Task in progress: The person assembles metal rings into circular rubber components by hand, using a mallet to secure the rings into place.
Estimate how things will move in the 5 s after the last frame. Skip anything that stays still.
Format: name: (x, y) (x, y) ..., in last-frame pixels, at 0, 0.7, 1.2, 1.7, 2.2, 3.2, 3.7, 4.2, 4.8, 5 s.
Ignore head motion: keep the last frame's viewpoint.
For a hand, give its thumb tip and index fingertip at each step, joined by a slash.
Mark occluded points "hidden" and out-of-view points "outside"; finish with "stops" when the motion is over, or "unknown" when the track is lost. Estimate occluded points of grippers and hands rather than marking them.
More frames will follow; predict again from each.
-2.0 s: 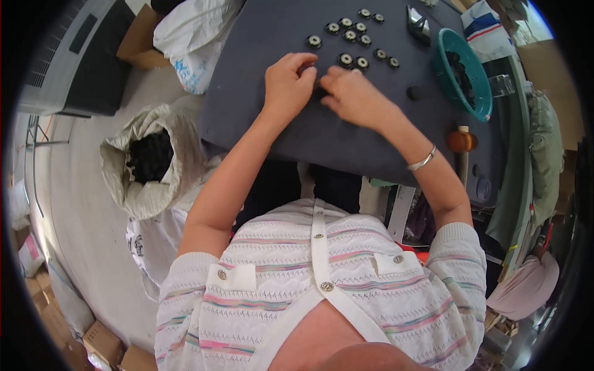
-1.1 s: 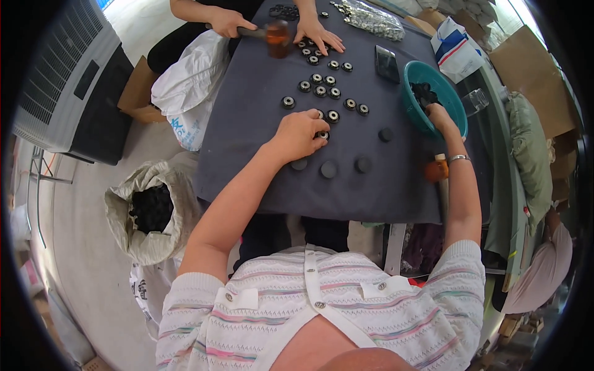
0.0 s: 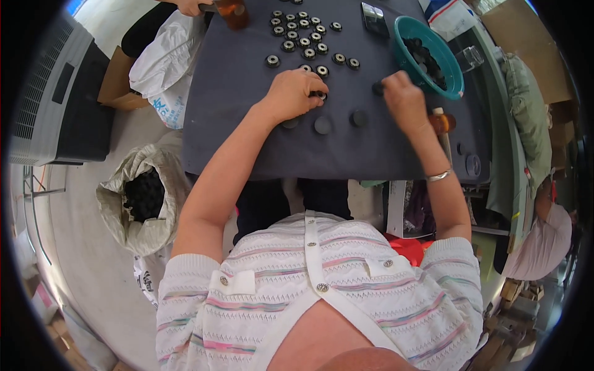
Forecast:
black round rubber cap: hidden (378, 107) (327, 103) stops
black round rubber cap: hidden hidden hidden hidden (421, 53) (396, 81) (381, 98) (296, 87) (295, 81) (297, 88)
black wheel with metal ring: (318, 95) (323, 96) (327, 106) hidden hidden hidden hidden hidden hidden hidden
black wheel with metal ring: (304, 70) (304, 70) (304, 70) (304, 70) (306, 71) (305, 84) hidden hidden hidden hidden
left hand: (320, 102)/(325, 91) (323, 105)/(328, 94) (308, 66)/(310, 63) (304, 65)/(306, 61) (302, 81)/(305, 70) (305, 89)/(304, 76) (308, 85)/(303, 80) (266, 53)/(269, 49) (264, 59)/(265, 55) (270, 66)/(267, 58)
right hand: (388, 89)/(386, 82) (380, 119)/(378, 106) (334, 110)/(325, 93) (330, 112)/(323, 95) (414, 59)/(419, 56) (385, 112)/(382, 104) (390, 109)/(385, 92) (309, 92)/(298, 75) (298, 96)/(301, 83) (332, 69)/(340, 56)

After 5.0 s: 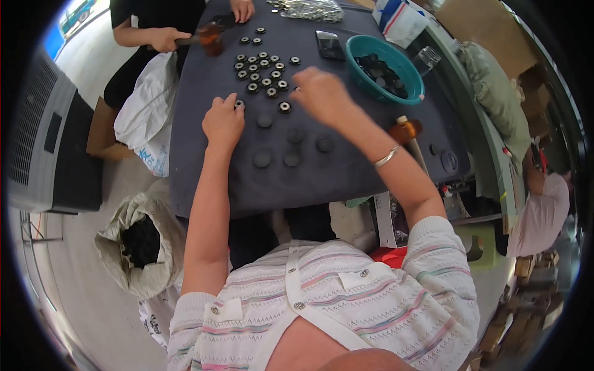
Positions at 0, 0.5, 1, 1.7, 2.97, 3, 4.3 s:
black round rubber cap: hidden hidden (362, 51) (243, 106) (242, 103) (241, 104) hidden
left hand: (240, 105)/(236, 97) (240, 110)/(238, 104) (244, 111)/(243, 102) (222, 89)/(223, 88) (223, 87)/(224, 85) (223, 87)/(224, 85) (231, 89)/(230, 81)
right hand: (295, 98)/(301, 85) (382, 82)/(380, 78) (364, 51)/(362, 46) (248, 108)/(243, 99) (248, 106)/(238, 96) (249, 106)/(238, 97) (253, 107)/(254, 96)

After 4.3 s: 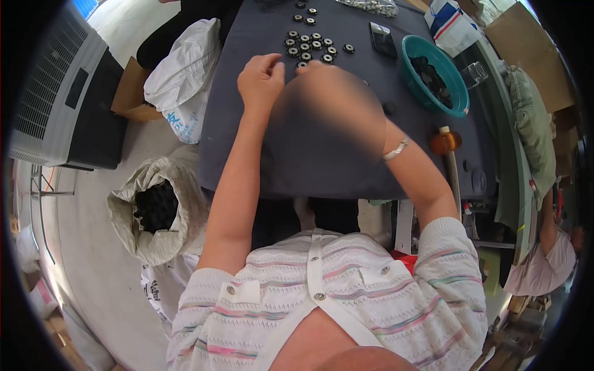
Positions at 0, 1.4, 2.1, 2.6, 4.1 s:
black round rubber cap: hidden hidden (439, 86) (361, 97) (334, 104)
left hand: (281, 65)/(280, 57) (326, 110)/(338, 99) (327, 111)/(339, 99) (326, 110)/(337, 93) (324, 109)/(325, 99)
right hand: (301, 88)/(303, 77) (427, 96)/(426, 93) (436, 89)/(438, 82) (359, 106)/(359, 93) (340, 112)/(337, 96)

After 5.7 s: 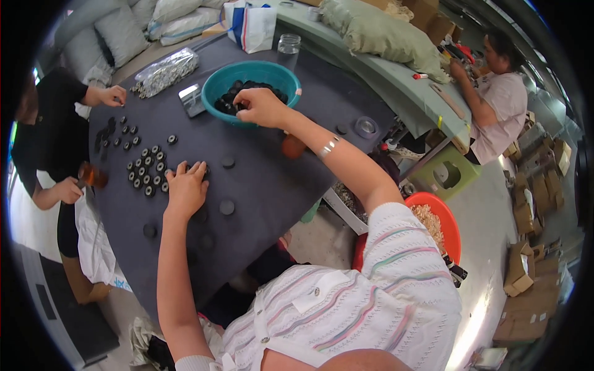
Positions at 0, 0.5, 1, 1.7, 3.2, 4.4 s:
black round rubber cap: (240, 108) (263, 166) (207, 167) stops
black round rubber cap: hidden hidden hidden hidden (200, 147) (188, 166)
left hand: (203, 184)/(203, 163) (209, 175)/(210, 157) (163, 188)/(157, 177) (159, 194)/(157, 186) (148, 198)/(146, 192) (145, 197)/(144, 192)
right hand: (239, 117)/(237, 104) (273, 168)/(264, 156) (219, 164)/(207, 153) (218, 164)/(213, 157) (209, 143)/(202, 137) (201, 162)/(194, 155)

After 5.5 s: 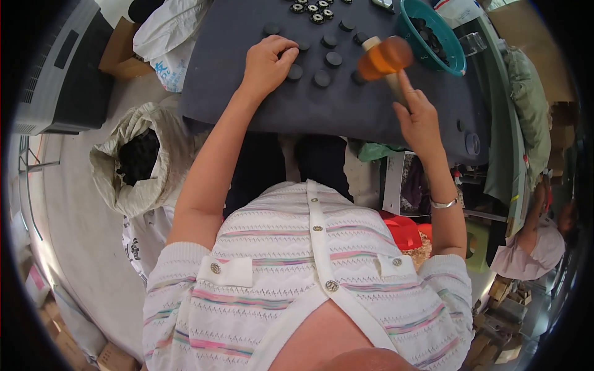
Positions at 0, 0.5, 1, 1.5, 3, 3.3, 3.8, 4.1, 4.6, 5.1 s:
amber mallet with wooden handle: (385, 59) (382, 60) (358, 34) (356, 29) (314, 23) (316, 29) (302, 55) (314, 54) (333, 63) (388, 17)
left hand: (295, 50)/(295, 46) (294, 49)/(295, 47) (291, 46)/(292, 43) (289, 45)/(290, 42) (276, 34)/(278, 34) (269, 33)/(275, 33) (271, 32)/(274, 33) (269, 35)/(275, 36) stops
right hand: (397, 106)/(402, 69) (394, 108)/(397, 72) (377, 79)/(384, 41) (372, 72)/(374, 37) (339, 61)/(333, 26) (342, 71)/(337, 33) (337, 99)/(327, 60) (345, 101)/(337, 59) (360, 110)/(354, 70) (392, 57)/(401, 25)

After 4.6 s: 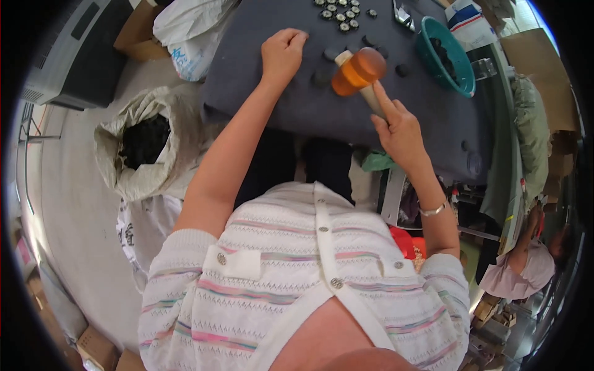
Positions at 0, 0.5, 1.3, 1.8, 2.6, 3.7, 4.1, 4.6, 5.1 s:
amber mallet with wooden handle: (358, 72) (411, 36) (398, 40) (418, 58) (411, 14) (429, 57) (396, 42) (320, 5) (310, 10)
left hand: (302, 35)/(303, 36) (300, 38)/(303, 40) (302, 41)/(302, 44) (301, 37)/(303, 39) (303, 36)/(304, 38) (301, 36)/(303, 37) (293, 33)/(299, 35) (278, 25)/(287, 29) (277, 26)/(286, 29)
right hand: (376, 119)/(376, 81) (409, 74)/(422, 45) (401, 74)/(408, 47) (417, 90)/(427, 67) (412, 52)/(422, 26) (427, 92)/(437, 68) (404, 73)/(413, 47) (344, 43)/(342, 11) (332, 39)/(329, 9)

